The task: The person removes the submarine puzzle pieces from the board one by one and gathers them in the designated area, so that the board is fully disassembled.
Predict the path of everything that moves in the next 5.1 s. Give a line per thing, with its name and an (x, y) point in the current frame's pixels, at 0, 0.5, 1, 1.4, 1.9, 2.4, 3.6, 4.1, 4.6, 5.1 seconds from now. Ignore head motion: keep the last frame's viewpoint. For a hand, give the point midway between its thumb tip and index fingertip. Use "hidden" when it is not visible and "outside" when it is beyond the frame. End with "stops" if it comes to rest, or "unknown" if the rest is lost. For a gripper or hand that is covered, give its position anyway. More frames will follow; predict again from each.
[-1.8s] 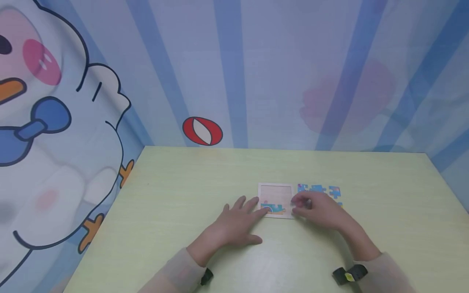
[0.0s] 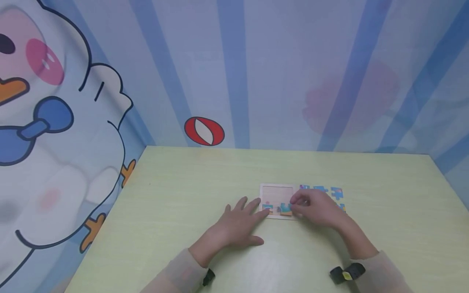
blue and orange edge puzzle piece: (285, 210) (305, 215) (321, 221) (322, 222) (322, 222) hidden hidden hidden hidden hidden
corner puzzle piece with pink tab: (267, 208) (267, 208) (267, 208) (267, 208) (267, 208) (267, 208) (268, 209) (279, 209) (296, 214) (306, 217)
right hand: (286, 202) (303, 206) (317, 213) (319, 213) (311, 207) (280, 202) (266, 198) (276, 198) (291, 202) (299, 205)

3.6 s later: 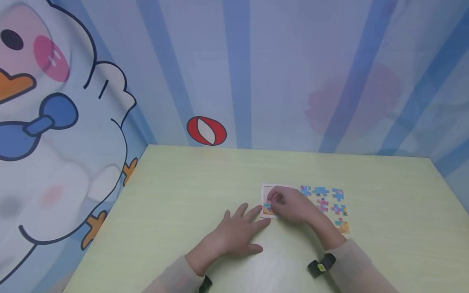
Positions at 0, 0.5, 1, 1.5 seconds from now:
corner puzzle piece with pink tab: (269, 209) (280, 209) (297, 214) (307, 218)
right hand: (267, 199) (277, 198) (293, 202) (300, 206)

